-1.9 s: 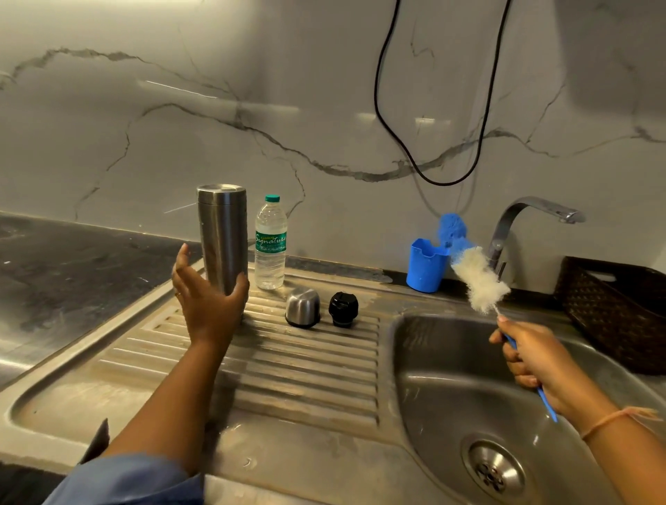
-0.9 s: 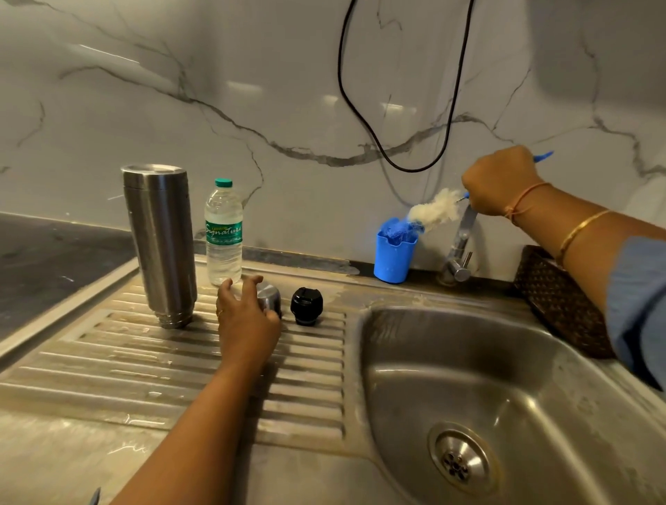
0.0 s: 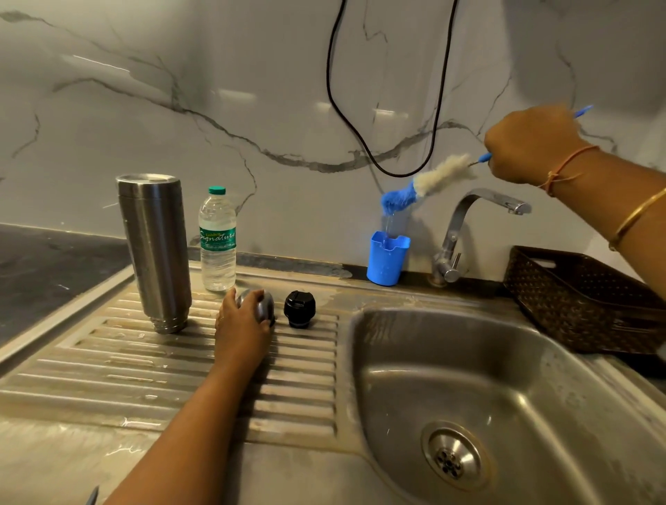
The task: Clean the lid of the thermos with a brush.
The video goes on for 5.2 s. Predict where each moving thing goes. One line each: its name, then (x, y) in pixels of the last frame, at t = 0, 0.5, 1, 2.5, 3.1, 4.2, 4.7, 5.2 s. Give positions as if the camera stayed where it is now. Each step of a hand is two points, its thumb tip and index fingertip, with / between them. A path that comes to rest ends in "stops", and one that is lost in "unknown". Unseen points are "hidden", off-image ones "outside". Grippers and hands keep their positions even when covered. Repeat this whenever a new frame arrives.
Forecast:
blue and white bottle brush: (458, 168) (449, 199) (462, 193) (459, 332) (439, 388) (448, 339) (459, 332) (447, 328)
black thermos stopper: (300, 308) (300, 308) (307, 305) (370, 301) hidden (390, 313) (411, 316) (401, 315)
left hand: (267, 320)/(259, 288) (270, 321)/(251, 280) (308, 310)/(304, 272) (356, 280)/(384, 279) (340, 286)/(363, 287) (394, 301)/(405, 307) (421, 310)/(422, 313) (403, 307)/(408, 312)
right hand: (505, 147)/(523, 157) (489, 192)/(494, 202) (496, 195)/(512, 209) (495, 369)/(515, 397) (465, 426)/(499, 465) (466, 371)/(473, 402) (473, 355)/(477, 391) (459, 355)/(461, 387)

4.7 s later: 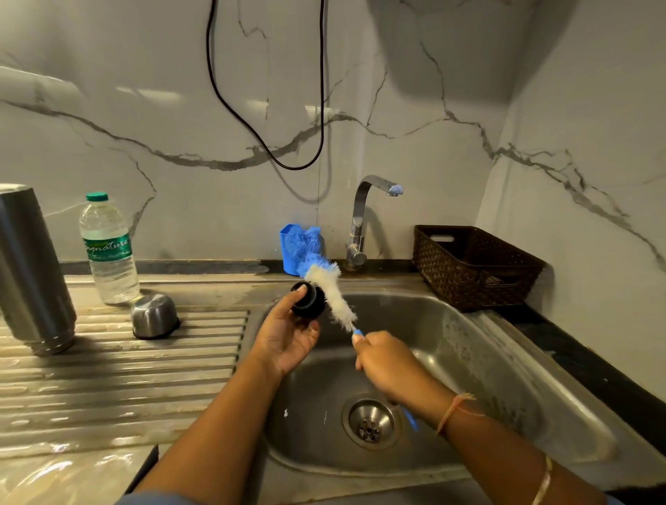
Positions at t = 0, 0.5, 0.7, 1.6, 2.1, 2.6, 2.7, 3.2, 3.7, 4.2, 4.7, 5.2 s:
blue and white bottle brush: (339, 307) (329, 305) (311, 336) (315, 326) (330, 331) (335, 311) (340, 298) (322, 312) (308, 330) (339, 310) (329, 317) (303, 332)
black thermos stopper: (307, 300) (300, 300) (269, 302) (284, 311) (284, 310) (295, 308) (305, 303) (295, 310) (305, 302) (309, 312) (292, 306) (274, 315)
left hand: (307, 292)/(316, 296) (296, 292)/(304, 297) (271, 288)/(284, 292) (287, 292)/(296, 297) (274, 291)/(291, 299) (284, 293)/(303, 297) (294, 290)/(310, 294) (289, 292)/(308, 287) (285, 300)/(301, 296) (295, 296)/(318, 296) (274, 292)/(301, 295) (267, 300)/(285, 289)
right hand: (353, 326)/(356, 358) (341, 328)/(344, 356) (328, 366)/(338, 394) (328, 351)/(338, 378) (344, 354)/(346, 370) (355, 333)/(359, 346) (358, 324)/(362, 338) (343, 341)/(344, 359) (333, 357)/(338, 367) (354, 335)/(364, 358) (341, 343)/(349, 370) (318, 361)/(332, 389)

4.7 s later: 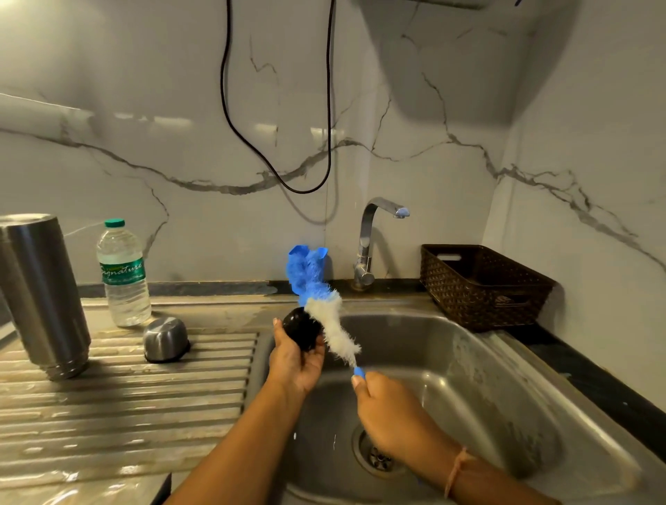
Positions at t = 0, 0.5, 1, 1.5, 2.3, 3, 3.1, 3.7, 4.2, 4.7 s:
blue and white bottle brush: (339, 339) (314, 355) (366, 343) (355, 338) (348, 346) (356, 312) (364, 307) (375, 307) (362, 305) (360, 307)
black thermos stopper: (302, 328) (283, 337) (300, 327) (312, 328) (298, 330) (342, 341) (344, 342) (355, 348) (349, 335) (349, 339)
left hand: (283, 314)/(310, 317) (276, 322)/(295, 310) (324, 325)/(290, 317) (333, 331)/(311, 319) (321, 332)/(297, 323) (346, 340)/(344, 328) (348, 350)/(346, 323) (360, 369)/(349, 330) (361, 356)/(347, 315) (360, 355)/(349, 321)
right hand: (352, 367)/(361, 394) (329, 385)/(345, 414) (390, 369)/(399, 391) (376, 365)/(385, 386) (370, 373)/(379, 395) (363, 338)/(359, 358) (368, 335)/(362, 350) (378, 334)/(363, 335) (369, 337)/(360, 327) (366, 339)/(359, 327)

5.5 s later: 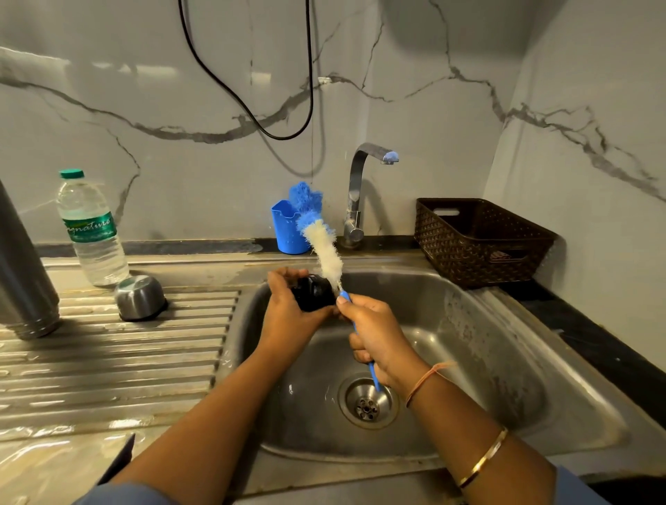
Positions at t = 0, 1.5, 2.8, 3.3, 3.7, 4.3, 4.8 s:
blue and white bottle brush: (331, 267) (322, 306) (322, 309) (319, 304) (341, 282) (360, 289) (359, 291)
black thermos stopper: (312, 293) (268, 288) (273, 292) (277, 292) (310, 293) (297, 291) (294, 302)
left hand: (338, 306)/(303, 274) (297, 297)/(266, 274) (303, 302)/(274, 286) (303, 298)/(280, 284) (332, 314)/(310, 278) (298, 281)/(304, 267) (300, 284)/(296, 285)
right hand: (340, 297)/(328, 298) (347, 327)/(352, 339) (349, 332)/(351, 338) (347, 327)/(349, 330) (366, 298)/(368, 303) (381, 308)/(385, 325) (379, 310)/(383, 330)

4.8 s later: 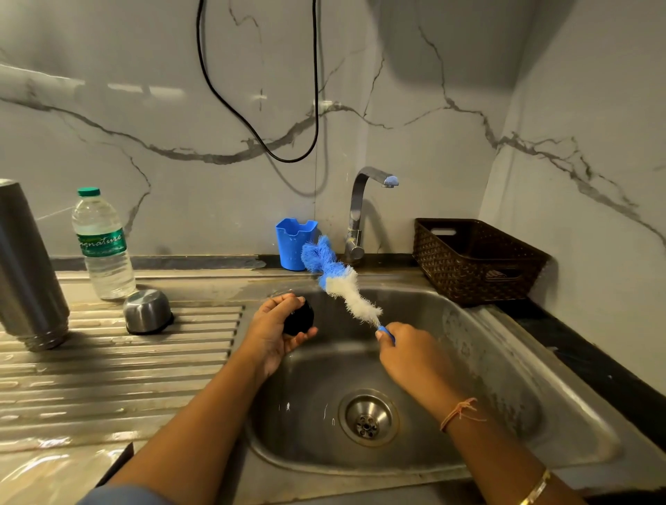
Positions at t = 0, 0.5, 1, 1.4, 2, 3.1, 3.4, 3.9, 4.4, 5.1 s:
blue and white bottle brush: (361, 307) (357, 309) (324, 310) (302, 321) (326, 311) (357, 308) (354, 308) (331, 312) (335, 293) (332, 211)
black thermos stopper: (298, 317) (292, 311) (284, 306) (278, 312) (289, 311) (285, 304) (185, 301) (91, 332) (102, 329) (86, 343)
left hand: (304, 299)/(300, 300) (306, 301)/(298, 297) (266, 290)/(296, 300) (273, 292)/(290, 291) (280, 296)/(286, 298) (292, 308)/(280, 282) (196, 305)/(183, 275) (87, 348)/(83, 318) (102, 333)/(85, 294) (191, 307)/(197, 287)
right hand: (380, 325)/(384, 345) (376, 329)/(385, 352) (345, 332)/(347, 354) (326, 339)/(337, 363) (350, 330)/(354, 356) (375, 327)/(374, 351) (371, 327)/(374, 353) (349, 332)/(355, 355) (352, 312)/(353, 335) (353, 202)/(364, 208)

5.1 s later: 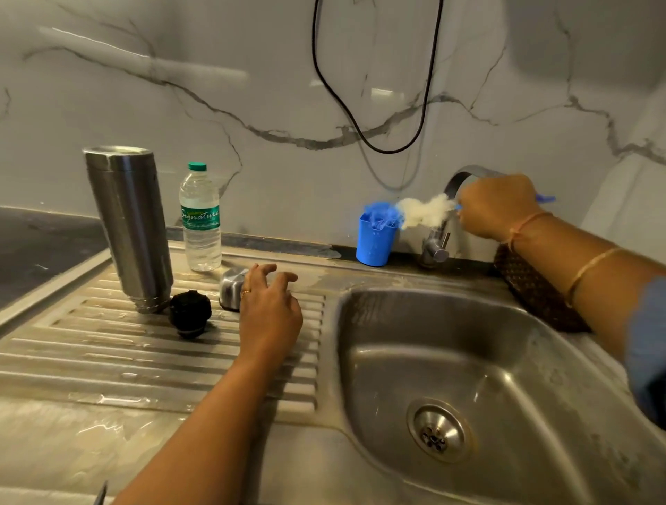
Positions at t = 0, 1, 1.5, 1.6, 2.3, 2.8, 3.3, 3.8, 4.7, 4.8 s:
blue and white bottle brush: (439, 210) (440, 170) (448, 175) (448, 167) (452, 184) (473, 211) (442, 311) (459, 331) (441, 327) (434, 320)
steel thermos cup lid: (232, 289) (232, 289) (232, 289) (232, 289) (238, 281) (278, 281) (322, 283) (360, 296) (344, 293) (337, 294)
left hand: (287, 292)/(292, 272) (264, 285)/(261, 253) (264, 294)/(254, 262) (264, 294)/(254, 263) (260, 297)/(262, 281) (286, 283)/(262, 263) (319, 275)/(320, 275) (359, 276)/(361, 276) (339, 271)/(346, 273) (330, 269)/(339, 274)
right hand: (467, 203)/(477, 211) (478, 158)/(488, 158) (477, 168)/(489, 174) (483, 162)/(495, 167) (489, 183)/(495, 182) (525, 225)/(522, 223) (498, 346)/(512, 347) (495, 331)/(499, 362) (464, 324)/(468, 356) (462, 332)/(476, 340)

